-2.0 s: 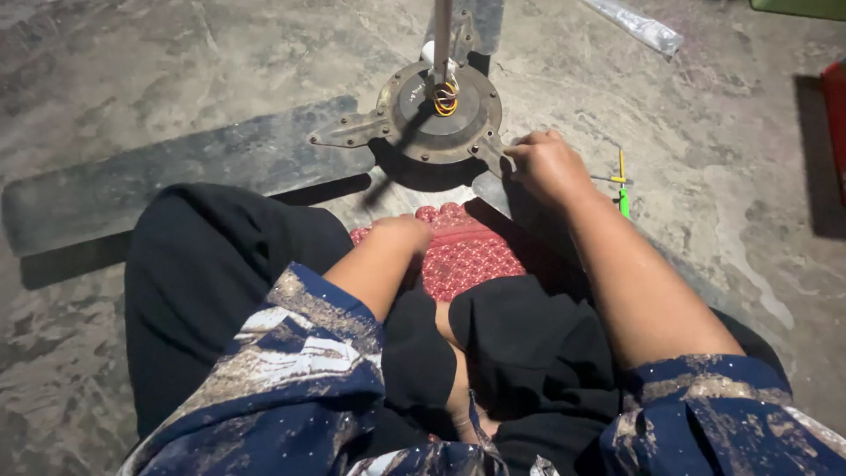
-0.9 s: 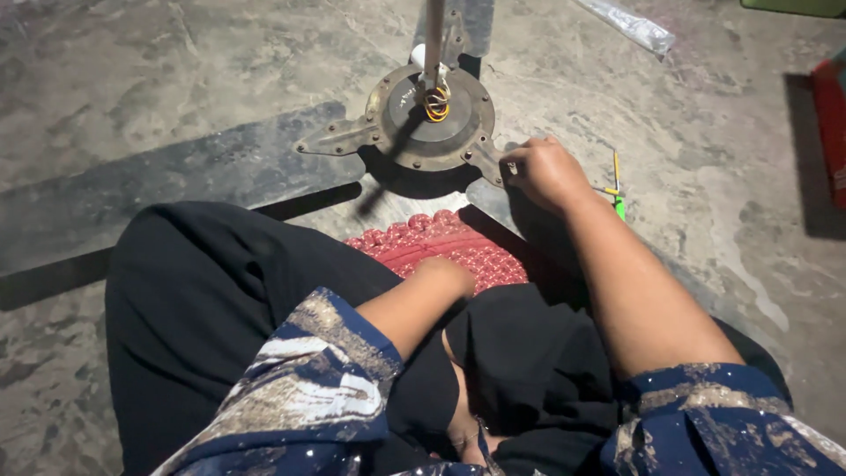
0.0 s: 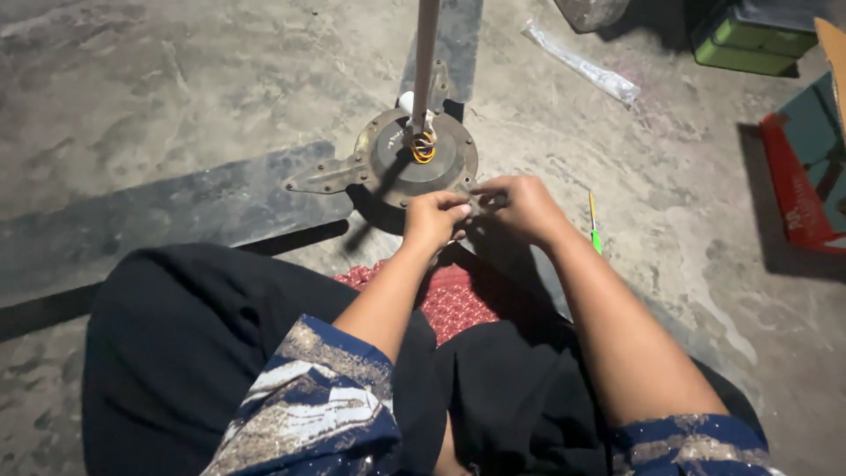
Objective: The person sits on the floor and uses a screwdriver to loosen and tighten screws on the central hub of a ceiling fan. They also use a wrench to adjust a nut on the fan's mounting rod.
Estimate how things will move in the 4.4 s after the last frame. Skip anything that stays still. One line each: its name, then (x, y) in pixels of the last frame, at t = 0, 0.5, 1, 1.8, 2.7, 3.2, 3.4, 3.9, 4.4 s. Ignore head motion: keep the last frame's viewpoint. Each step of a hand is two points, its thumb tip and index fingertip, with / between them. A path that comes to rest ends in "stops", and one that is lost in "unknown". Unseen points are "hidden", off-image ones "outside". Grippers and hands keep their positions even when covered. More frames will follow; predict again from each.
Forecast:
black-handled screwdriver with yellow tip: (509, 202) (504, 195) (508, 195) (510, 179) (497, 189) (511, 175) (511, 174) (516, 182) (518, 192)
small metal screw: (476, 200) (475, 200) (460, 190) hidden (460, 192) hidden hidden hidden hidden
left hand: (468, 211)/(470, 204) (447, 202)/(443, 201) (445, 213)/(430, 233) (455, 229)/(436, 209) (460, 227)/(437, 210) (453, 230)/(436, 210) (451, 229)/(437, 209) (460, 230)/(439, 212) (460, 230)/(439, 211)
right hand: (486, 214)/(475, 191) (481, 204)/(478, 192) (467, 193)/(461, 184) (454, 199)/(466, 193) (472, 195)/(468, 182) (469, 197)/(465, 195) (466, 196)/(463, 196) (461, 196)/(470, 192) (459, 196)/(473, 193)

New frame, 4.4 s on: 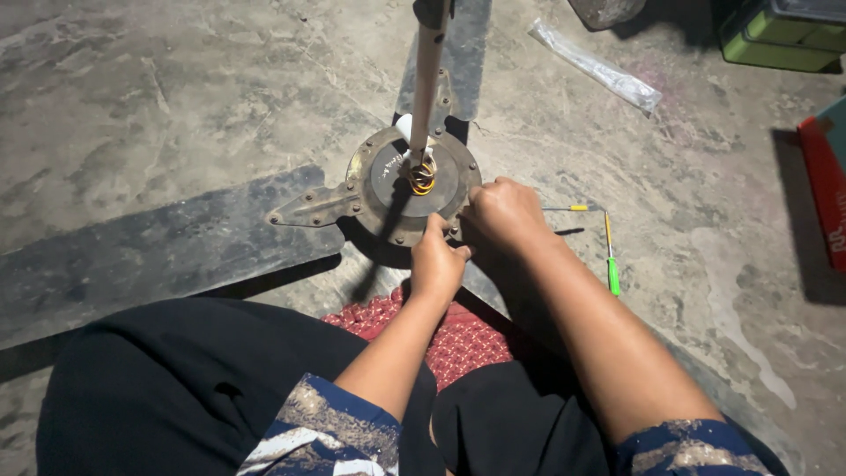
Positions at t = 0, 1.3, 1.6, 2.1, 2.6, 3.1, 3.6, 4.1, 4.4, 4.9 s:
black-handled screwdriver with yellow tip: (531, 208) (529, 201) (532, 215) (535, 210) (534, 215) (532, 218) (540, 227) (539, 232) (538, 236) (607, 197)
right hand: (468, 212)/(483, 209) (464, 216)/(481, 210) (459, 220)/(479, 205) (469, 213)/(476, 208) (476, 216)/(474, 205) (471, 214)/(474, 207) (482, 216)/(475, 207) (480, 214)/(472, 204) (465, 212)/(481, 210) (594, 193)/(604, 161)

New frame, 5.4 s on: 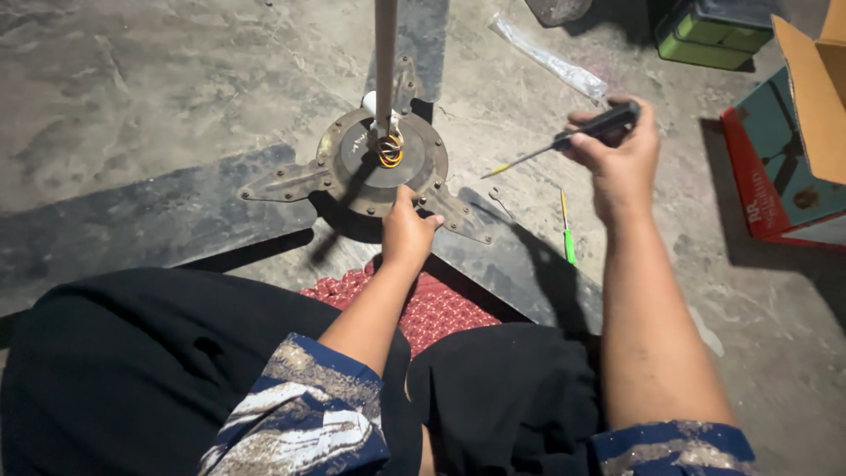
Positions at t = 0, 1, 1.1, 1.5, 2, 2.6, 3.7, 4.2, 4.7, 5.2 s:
black-handled screwdriver with yellow tip: (566, 138) (502, 138) (502, 139) (509, 136) (506, 137) (488, 136) (494, 148) (476, 140) stops
right hand: (578, 141)/(609, 106) (511, 144)/(531, 94) (511, 144)/(532, 96) (520, 140)/(545, 97) (518, 142)/(541, 100) (491, 136)/(509, 100) (518, 146)/(513, 115) (490, 141)/(473, 97) (459, 148)/(469, 116) (491, 136)/(464, 91)

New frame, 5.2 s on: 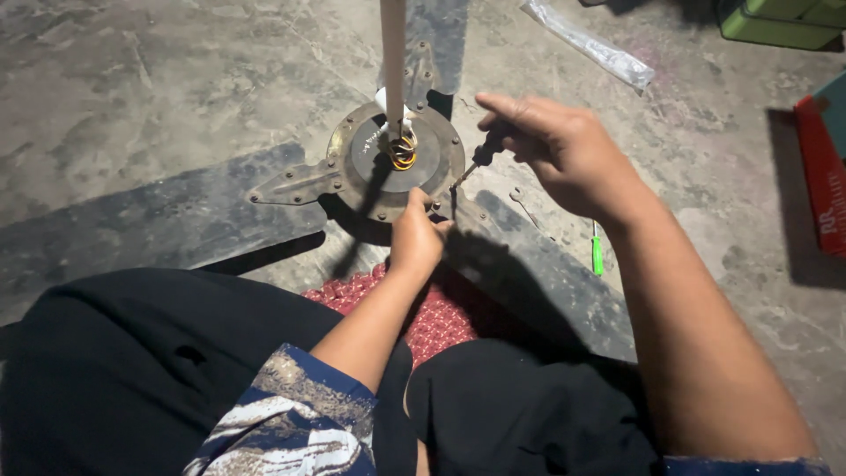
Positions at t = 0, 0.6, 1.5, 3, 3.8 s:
right hand: (507, 145)/(477, 97) (474, 142)/(492, 112) (508, 146)/(495, 96) (516, 146)/(482, 121) (531, 148)/(503, 125)

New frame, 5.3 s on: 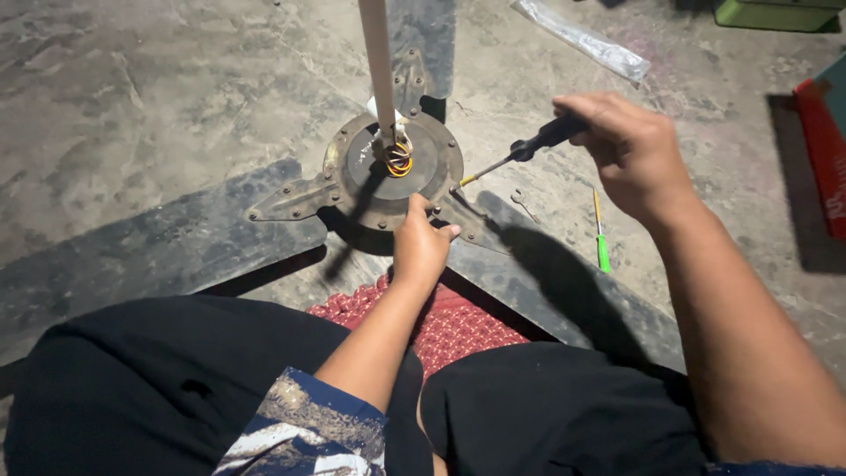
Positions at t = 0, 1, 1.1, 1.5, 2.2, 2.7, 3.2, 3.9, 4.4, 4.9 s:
black-handled screwdriver with yellow tip: (524, 149) (483, 167) (491, 163) (510, 162) (508, 162) (494, 165) (512, 165) (517, 162) (505, 178) (447, 149)
small metal screw: (452, 189) (455, 193) (455, 194) (459, 193) (460, 192) (471, 197) (483, 197) (484, 199) (480, 197) (477, 196)
left hand: (458, 228)/(430, 210) (455, 229)/(430, 211) (455, 230)/(430, 211) (454, 228)/(429, 210) (451, 230)/(426, 212) (448, 230)/(423, 212) (447, 231)/(420, 213) (448, 230)/(421, 212) (505, 212)/(490, 150) (453, 143)/(428, 124)
right hand: (585, 133)/(558, 103) (475, 176)/(490, 143) (479, 160)/(510, 137) (510, 150)/(550, 126) (549, 164)/(517, 120) (479, 168)/(512, 146) (503, 153)/(509, 97) (508, 160)/(530, 108) (505, 193)/(516, 127) (524, 382)/(515, 304)

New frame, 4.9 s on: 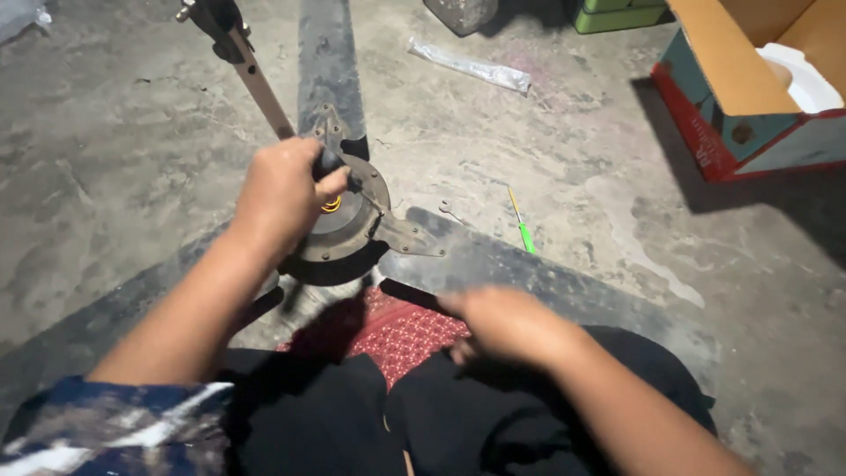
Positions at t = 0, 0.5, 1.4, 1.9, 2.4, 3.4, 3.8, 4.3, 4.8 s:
black-handled screwdriver with yellow tip: (345, 180) (329, 174) (329, 176) (331, 173) (332, 173) (350, 179) (351, 179) (343, 176) (352, 164)
left hand: (348, 173)/(323, 163) (319, 160)/(301, 156) (307, 159)/(300, 157) (316, 158)/(303, 156) (316, 159)/(304, 155) (347, 176)/(336, 154) (355, 170)/(329, 152) (320, 166)/(322, 141) (288, 182)/(296, 151)
right hand: (462, 362)/(443, 297) (451, 305)/(446, 262) (445, 316)/(439, 264) stops

